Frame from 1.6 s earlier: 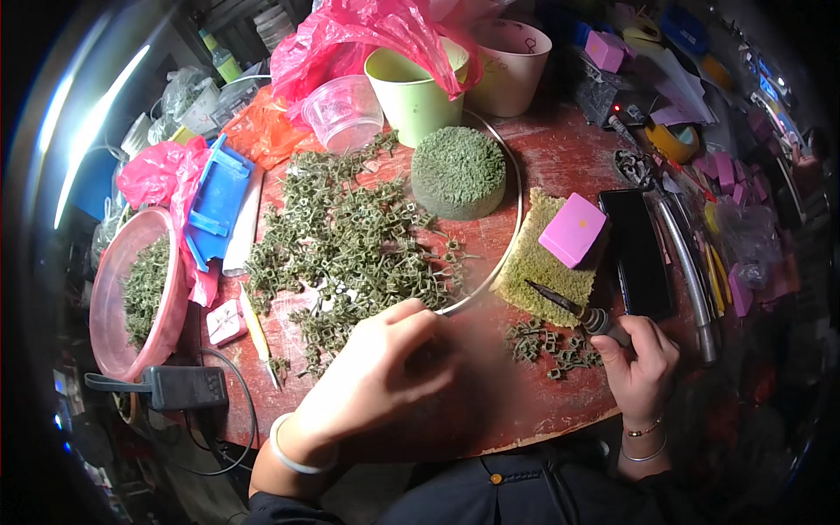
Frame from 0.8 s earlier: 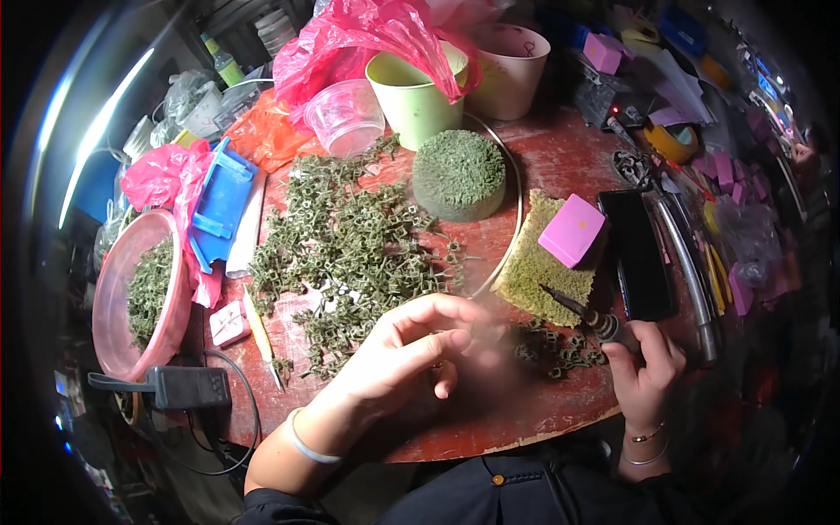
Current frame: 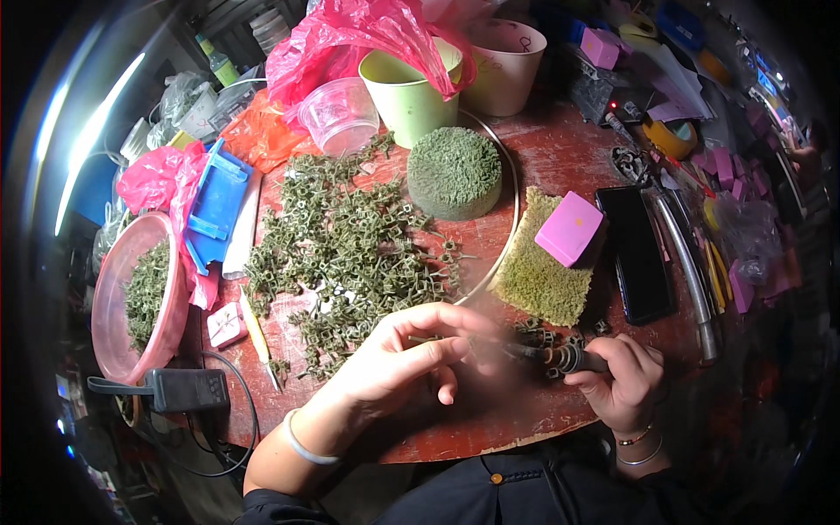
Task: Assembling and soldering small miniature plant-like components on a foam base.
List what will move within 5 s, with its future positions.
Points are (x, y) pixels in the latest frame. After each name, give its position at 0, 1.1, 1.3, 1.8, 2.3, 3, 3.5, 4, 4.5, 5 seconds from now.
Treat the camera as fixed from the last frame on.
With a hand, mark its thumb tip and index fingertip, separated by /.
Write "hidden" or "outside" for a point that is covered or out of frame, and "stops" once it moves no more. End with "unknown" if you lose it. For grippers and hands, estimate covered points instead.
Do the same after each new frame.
soldering iron: (566, 358) (563, 358) (567, 361) (596, 346) (565, 358) (563, 357) (563, 357) (566, 358) (602, 316) (576, 352)
left hand: (460, 343)/(485, 329) (460, 344)/(486, 330) (460, 344)/(479, 327) (453, 330)/(472, 317) (454, 331)/(474, 320) unknown
right hand: (556, 377)/(592, 352) (553, 377)/(591, 355) (556, 379)/(591, 353) (584, 361)/(618, 342) (555, 377)/(589, 352) (553, 378)/(588, 350) (553, 377)/(590, 351) (555, 377)/(591, 351) (602, 334)/(631, 330) (567, 373)/(600, 347)

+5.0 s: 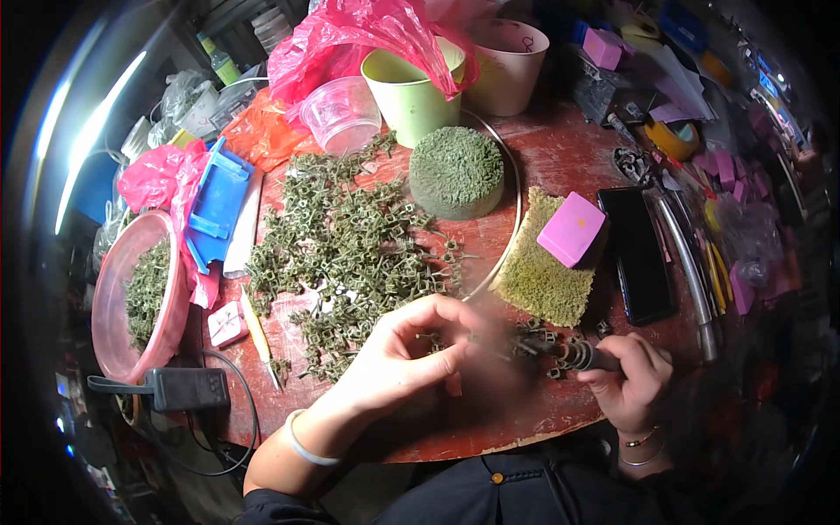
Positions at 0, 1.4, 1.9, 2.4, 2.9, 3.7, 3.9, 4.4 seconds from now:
soldering iron: (577, 353) (598, 317) (598, 319) (594, 318) (594, 330) (586, 322) stops
left hand: (471, 348)/(475, 327) (467, 356)/(465, 331) (473, 366)/(478, 339) (465, 353)/(480, 328) (470, 353)/(467, 333) (477, 363)/(474, 339) stops
right hand: (568, 373)/(602, 348) (599, 339)/(629, 330) (597, 335)/(628, 330) (592, 335)/(623, 328) (583, 347)/(619, 335) (585, 337)/(615, 330) stops

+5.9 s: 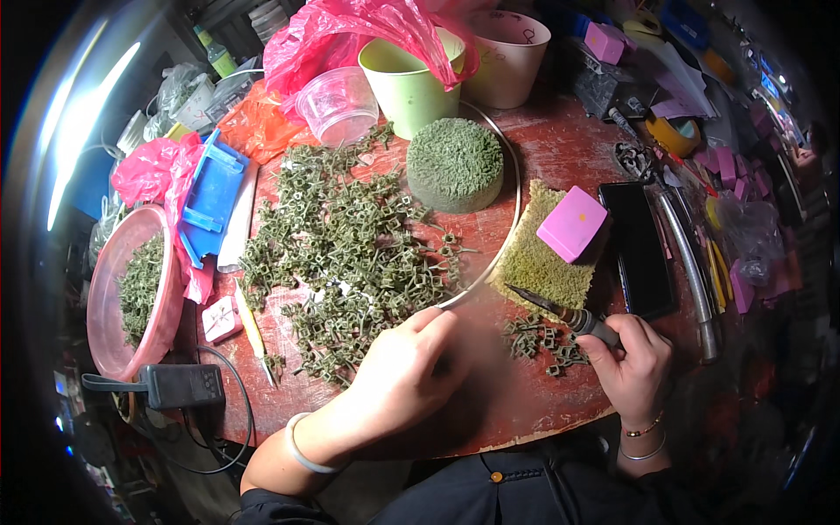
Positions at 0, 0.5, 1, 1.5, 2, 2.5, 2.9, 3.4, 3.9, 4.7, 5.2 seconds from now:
soldering iron: (580, 320) (580, 321) (583, 321) (586, 321) (592, 314) (587, 316) (587, 315) (596, 315) (594, 313) (587, 336) (594, 313)
small green molded piece: hidden hidden hidden hidden hidden hidden (408, 308) (399, 325) (422, 320) (441, 329) (437, 322)
left hand: (464, 357)/(464, 340) (448, 338)/(451, 319) (420, 317)/(415, 301) (428, 322)/(427, 311) (426, 312)/(428, 290) (416, 310)/(413, 282) (430, 309)/(423, 299) (435, 309)/(443, 310) (450, 313)/(445, 315) (464, 351)/(467, 310) (460, 338)/(457, 303)

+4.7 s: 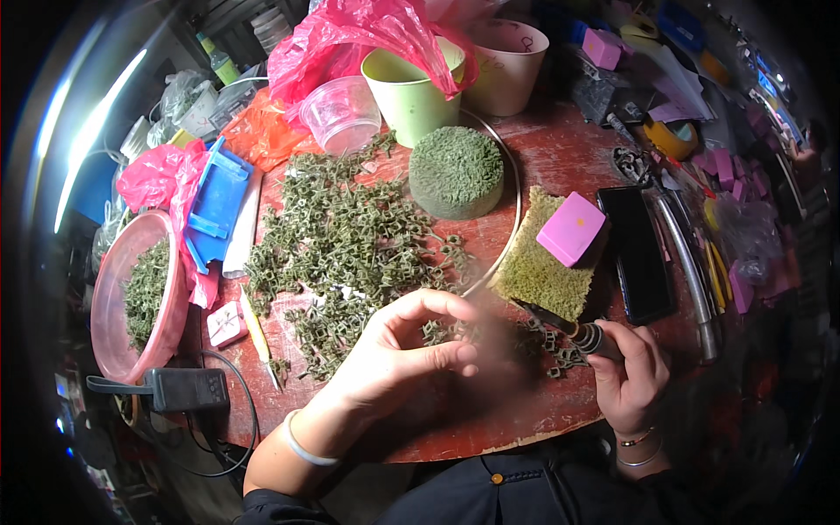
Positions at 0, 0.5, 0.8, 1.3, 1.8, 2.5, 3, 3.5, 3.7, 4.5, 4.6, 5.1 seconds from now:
soldering iron: (587, 337) (593, 315) (587, 346) (574, 350) (566, 353) (593, 339) (595, 312) (598, 310) (598, 321) (515, 341) (529, 335) (521, 342)
small green molded piece: (444, 332) (440, 325) (436, 330) (441, 332) (441, 333) (438, 336) (434, 329) (442, 329) (456, 338) (449, 326) (445, 338) (444, 354)
left hand: (466, 353)/(468, 313) (463, 341)/(459, 306) (467, 345)/(465, 313) (477, 350)/(477, 321) (479, 352)/(475, 328) (477, 357)/(474, 331) (467, 346)/(466, 323) (474, 352)/(481, 327) (480, 360)/(477, 330) (474, 337)/(477, 327) (477, 358)/(481, 340) (479, 373)/(488, 349)
right hand: (582, 352)/(604, 321) (596, 337)/(622, 320) (580, 356)/(608, 334) (569, 364)/(596, 338) (560, 370)/(588, 345) (584, 353)/(612, 334) (599, 328)/(623, 321) (600, 327)/(624, 320) (589, 339)/(615, 326) (518, 382)/(526, 348) (521, 379)/(532, 343) (521, 374)/(536, 339)

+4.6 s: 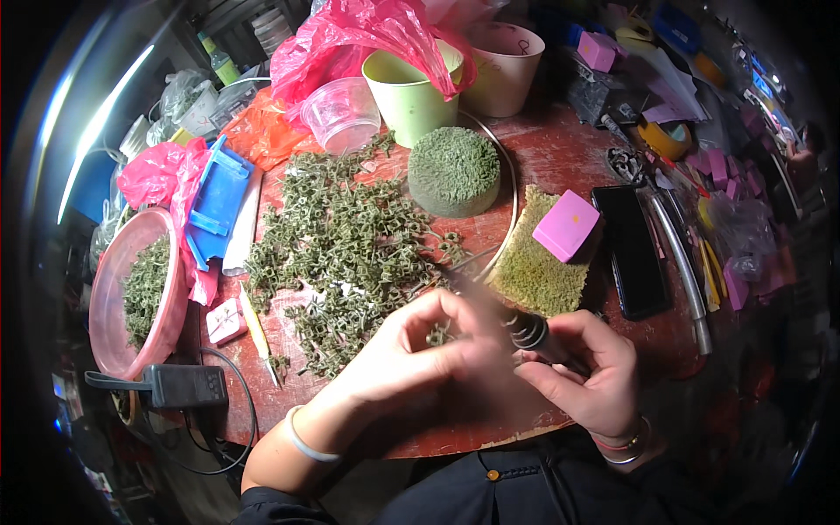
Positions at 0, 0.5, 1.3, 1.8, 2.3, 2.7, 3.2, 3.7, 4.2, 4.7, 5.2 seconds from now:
soldering iron: (525, 329) (518, 336) (535, 341) (547, 335) (570, 355) (568, 354) (571, 354) (597, 325) (572, 362) (569, 359) (599, 311)
small green molded piece: (442, 332) (442, 349) (442, 346) (443, 350) (443, 338) stops
left hand: (474, 351)/(478, 334) (477, 367)/(485, 344) (477, 364)/(477, 338) (475, 371)/(494, 345) (477, 357)/(484, 333) (479, 357)/(484, 334) (475, 359)/(483, 335) (471, 357)/(479, 329) (471, 349)/(477, 328) (472, 353)/(476, 326) (469, 357)/(473, 331)
right hand: (518, 373)/(529, 337) (518, 368)/(533, 333) (540, 353)/(551, 334) (536, 359)/(551, 333) (557, 374)/(593, 351) (556, 374)/(592, 350) (560, 372)/(595, 349) (589, 343)/(622, 334) (559, 380)/(596, 358) (556, 377)/(594, 356) (594, 333)/(628, 328)

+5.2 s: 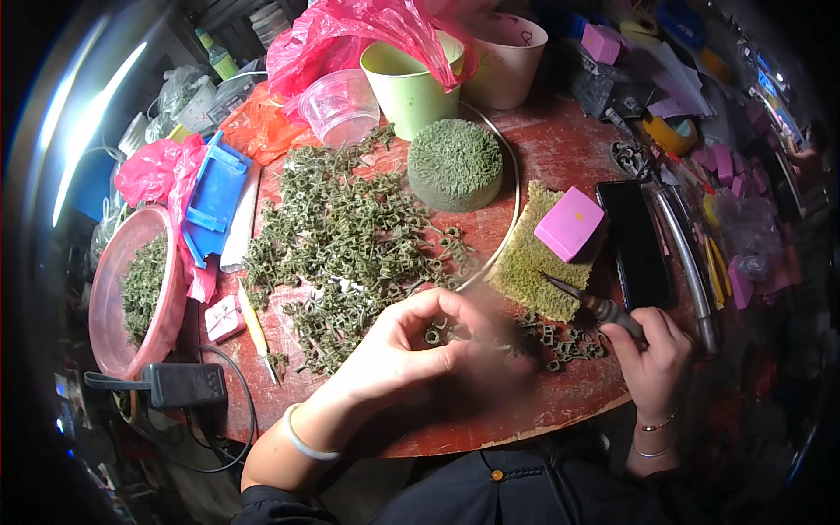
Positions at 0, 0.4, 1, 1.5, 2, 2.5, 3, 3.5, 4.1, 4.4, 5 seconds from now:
soldering iron: (604, 308) (577, 351) (569, 354) (566, 351) (581, 346) (574, 344) (572, 335) (602, 313) (590, 330) (584, 336) (568, 343)
small green molded piece: (444, 333) (447, 337) (446, 338) (448, 335) (176, 263) hidden hidden hidden hidden hidden hidden
small green molded piece: hidden hidden hidden hidden hidden hidden hidden (407, 284) (464, 318) (468, 311) (474, 317)
left hand: (471, 355)/(475, 329) (475, 354)/(474, 333) (473, 357)/(469, 336) (474, 354)/(467, 334) (217, 237)/(203, 227) (324, 260)/(312, 231) (384, 270)/(386, 257) (404, 276)/(402, 264) (450, 319)/(459, 300) stops
right hand: (599, 331)/(633, 327) (564, 370)/(602, 347) (558, 371)/(596, 350) (557, 370)/(594, 350) (573, 369)/(604, 345) (566, 364)/(600, 344) (560, 353)/(599, 338) (594, 334)/(626, 331) (588, 339)/(609, 314) (578, 351)/(604, 320) (560, 363)/(590, 332)

